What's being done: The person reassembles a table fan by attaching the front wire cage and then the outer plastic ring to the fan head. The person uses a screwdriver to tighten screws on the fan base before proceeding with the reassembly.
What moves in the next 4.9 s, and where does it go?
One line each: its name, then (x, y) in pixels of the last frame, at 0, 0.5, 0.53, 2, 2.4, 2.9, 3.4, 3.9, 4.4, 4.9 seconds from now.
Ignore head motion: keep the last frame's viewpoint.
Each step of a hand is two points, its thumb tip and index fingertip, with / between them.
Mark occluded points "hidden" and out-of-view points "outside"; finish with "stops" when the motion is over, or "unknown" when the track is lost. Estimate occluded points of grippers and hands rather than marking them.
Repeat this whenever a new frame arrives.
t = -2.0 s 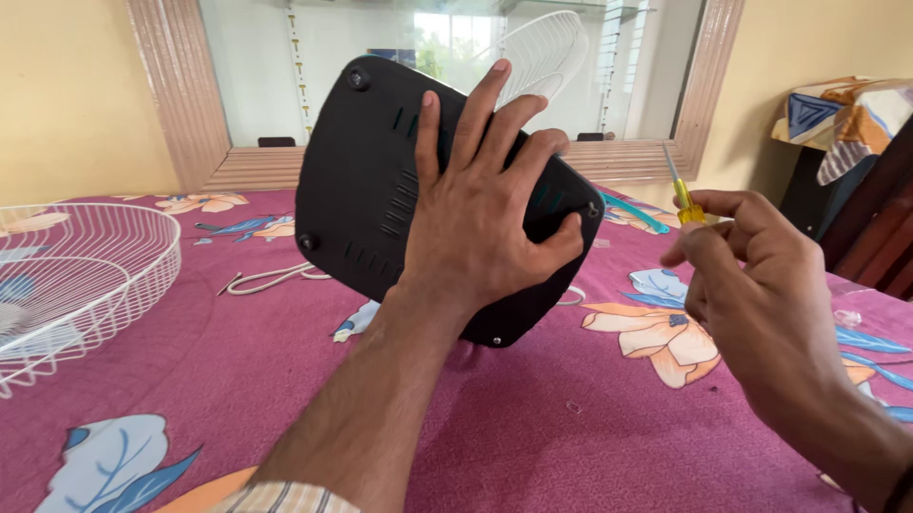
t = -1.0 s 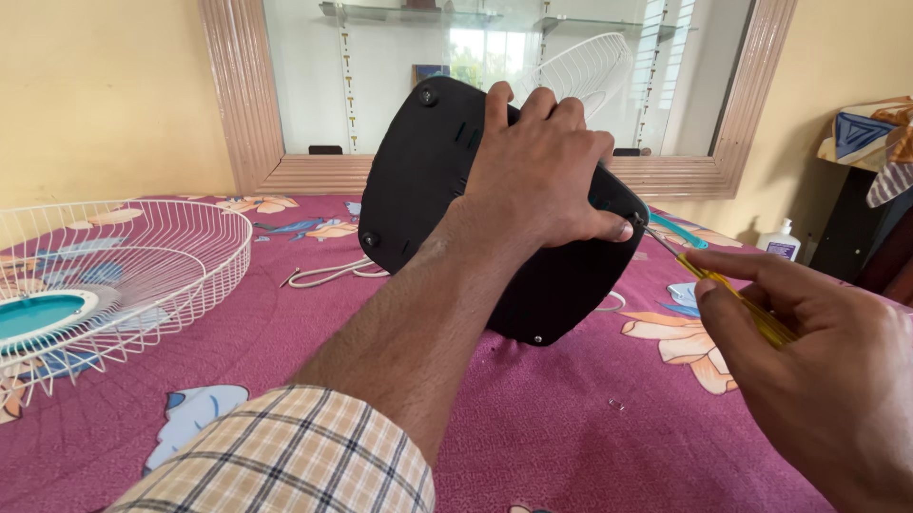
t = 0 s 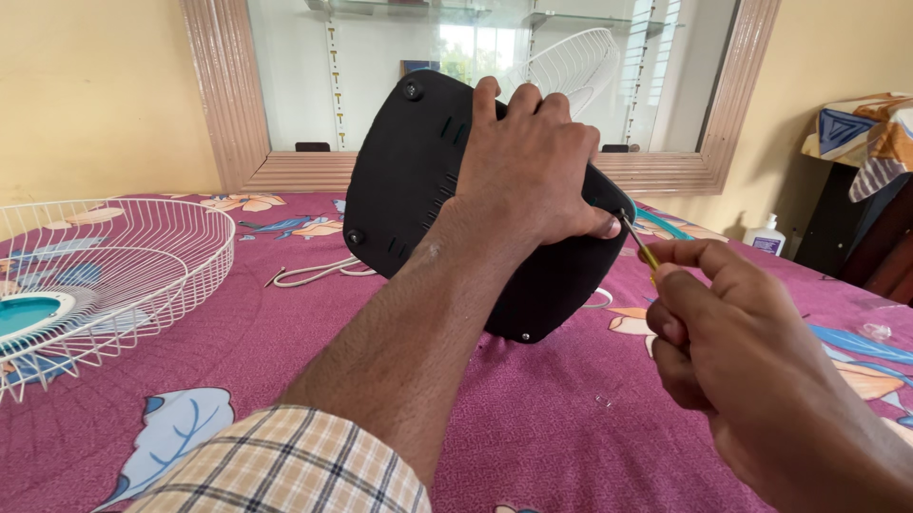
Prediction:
yellow-handled screwdriver: (655, 265) (652, 263) (655, 260) (643, 261) (638, 248) (684, 273) (668, 257) (653, 250) (656, 251) (676, 266)
right hand: (662, 278)/(646, 263) (676, 289)/(680, 279) (684, 283)/(676, 272) (644, 273)/(625, 278) (702, 240)/(652, 241) (696, 251)/(674, 264) (669, 267)/(664, 258) (657, 259)/(636, 272) (678, 274)/(640, 243) (710, 246)/(644, 251)

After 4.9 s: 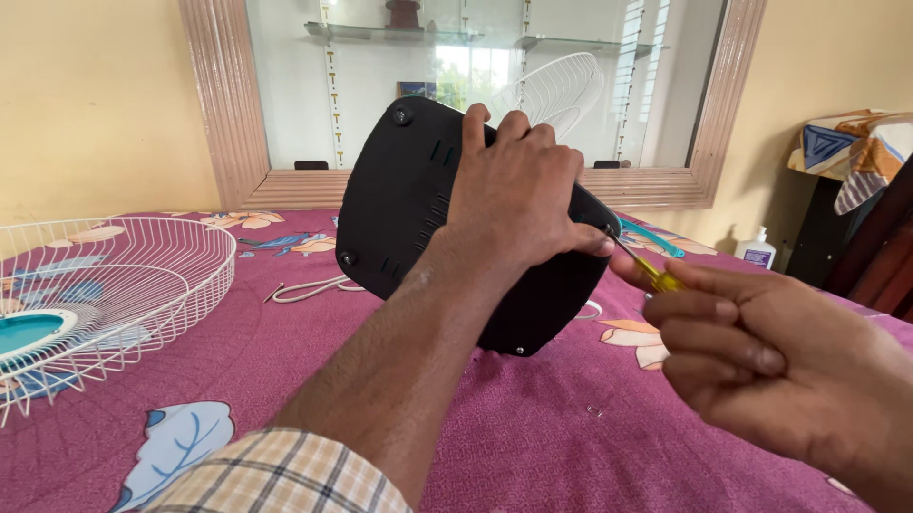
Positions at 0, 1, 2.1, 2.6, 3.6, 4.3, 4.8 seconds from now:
yellow-handled screwdriver: (662, 281) (637, 264) (680, 287) (649, 262) (642, 264) (648, 275) (647, 261)
right hand: (693, 262)/(631, 267) (643, 266)/(622, 281) (688, 260)/(638, 272) (650, 276)/(648, 256) (647, 270)/(643, 261) (665, 259)/(631, 274) (666, 271)/(634, 239)

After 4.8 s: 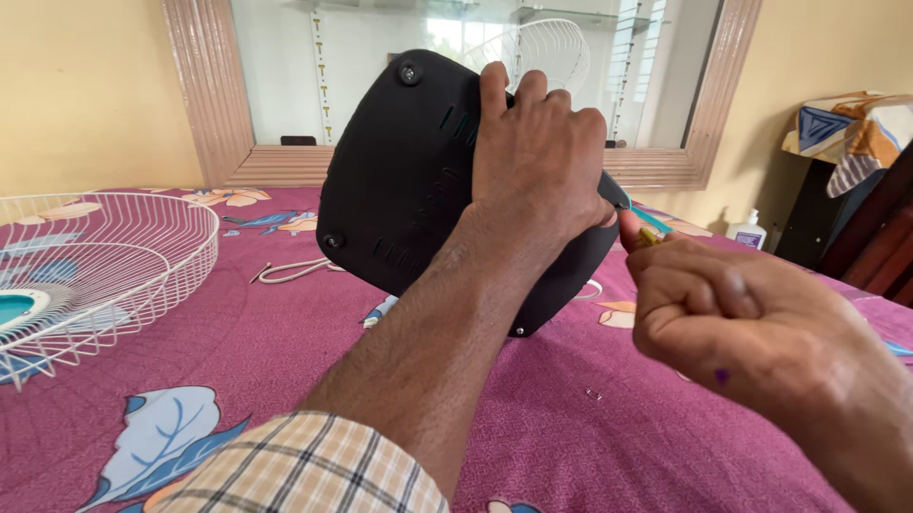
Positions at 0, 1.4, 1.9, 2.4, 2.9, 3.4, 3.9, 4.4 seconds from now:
yellow-handled screwdriver: (649, 238) (643, 239) (642, 253) (633, 239) (681, 264) (671, 254) (639, 239) (638, 253)
left hand: (606, 220)/(579, 143) (597, 229)/(552, 153) (595, 226)/(552, 152) (594, 231)/(551, 160) (596, 232)/(549, 149) (593, 228)/(549, 153) (592, 228)/(547, 159) (597, 232)/(549, 165)
right hand: (669, 249)/(637, 215) (644, 245)/(645, 230) (651, 229)/(619, 250) (666, 248)/(657, 234) (685, 231)/(667, 267) (663, 272)/(670, 244) (655, 248)/(645, 245) (661, 241)/(623, 254)

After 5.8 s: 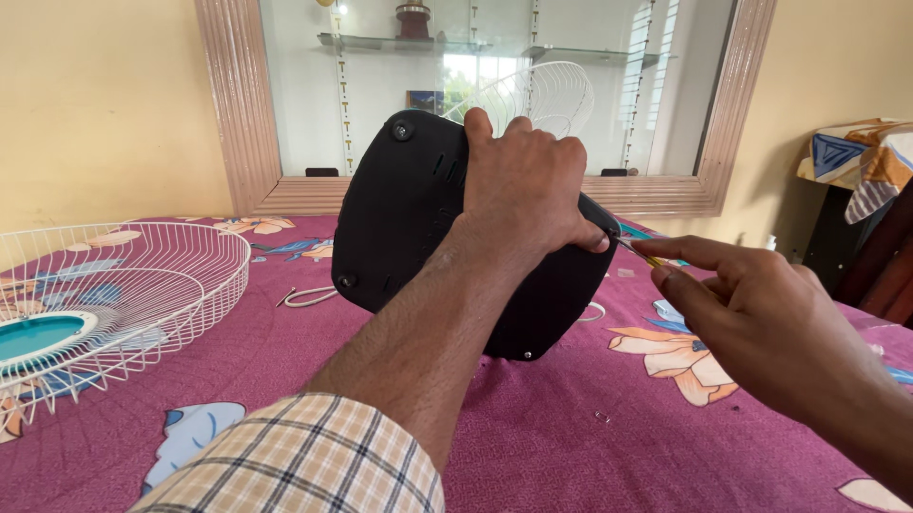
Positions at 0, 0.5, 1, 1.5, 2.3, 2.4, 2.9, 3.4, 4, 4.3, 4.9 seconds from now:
yellow-handled screwdriver: (656, 264) (641, 260) (652, 269) (669, 283) (650, 266) (647, 264) (653, 272) (665, 281) (649, 262) (638, 260) (636, 265)
left hand: (603, 256)/(559, 191) (607, 259)/(559, 190) (622, 267)/(563, 196) (609, 256)/(557, 187) (604, 261)/(559, 188) (604, 261)/(560, 188) (616, 269)/(556, 196) (606, 259)/(559, 186) stops
right hand: (659, 278)/(667, 262) (650, 262)/(636, 259) (698, 263)/(660, 271) (690, 268)/(640, 268) (640, 274)/(642, 265) (641, 273)/(638, 266) (670, 255)/(620, 257) (692, 270)/(638, 269) (645, 276)/(652, 258) (643, 265)/(639, 272) (673, 279)/(652, 260)

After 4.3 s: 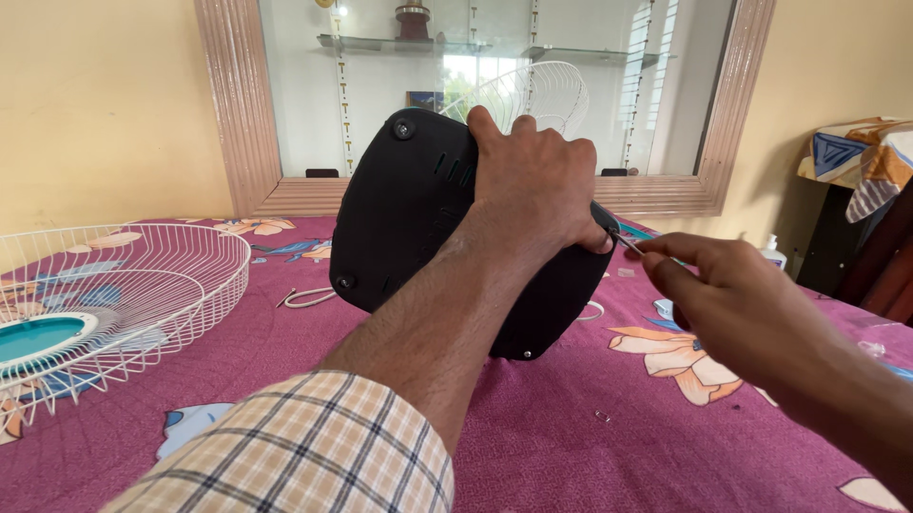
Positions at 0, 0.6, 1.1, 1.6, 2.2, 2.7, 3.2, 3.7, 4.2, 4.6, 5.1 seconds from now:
yellow-handled screwdriver: (642, 255) (640, 260) (670, 270) (687, 267) (662, 263) (640, 254) (643, 268) (668, 273) (667, 258) (652, 253) (638, 258)
left hand: (603, 259)/(563, 189) (605, 255)/(568, 185) (605, 248)/(567, 169) (598, 258)/(555, 185) (602, 264)/(558, 191) (590, 255)/(568, 185) (587, 257)/(568, 190) (588, 253)/(567, 178) stops
right hand: (647, 260)/(643, 268) (676, 274)/(656, 256) (698, 246)/(649, 267) (678, 289)/(696, 268) (671, 279)/(677, 263) (646, 257)/(624, 283) (681, 280)/(660, 274) (689, 257)/(633, 272) (654, 272)/(659, 246) (656, 263)/(652, 245) (659, 251)/(631, 260)

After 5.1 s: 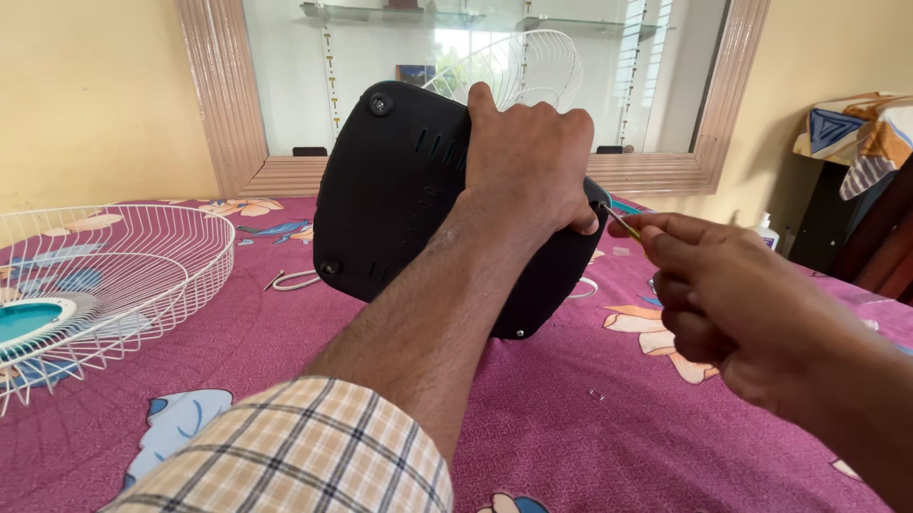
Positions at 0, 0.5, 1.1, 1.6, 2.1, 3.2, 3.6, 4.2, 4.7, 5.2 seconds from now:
yellow-handled screwdriver: (638, 237) (639, 249) (695, 253) (677, 246) (645, 231) (642, 245) (684, 237) (704, 185) (663, 238) (652, 232)
right hand: (660, 229)/(630, 239) (673, 243)/(639, 248) (700, 223)/(666, 253) (647, 257)/(640, 212) (649, 242)/(640, 219) (667, 229)/(614, 223) (706, 218)/(651, 229) (702, 203)/(703, 173) (657, 255)/(642, 222) (655, 244)/(642, 216)

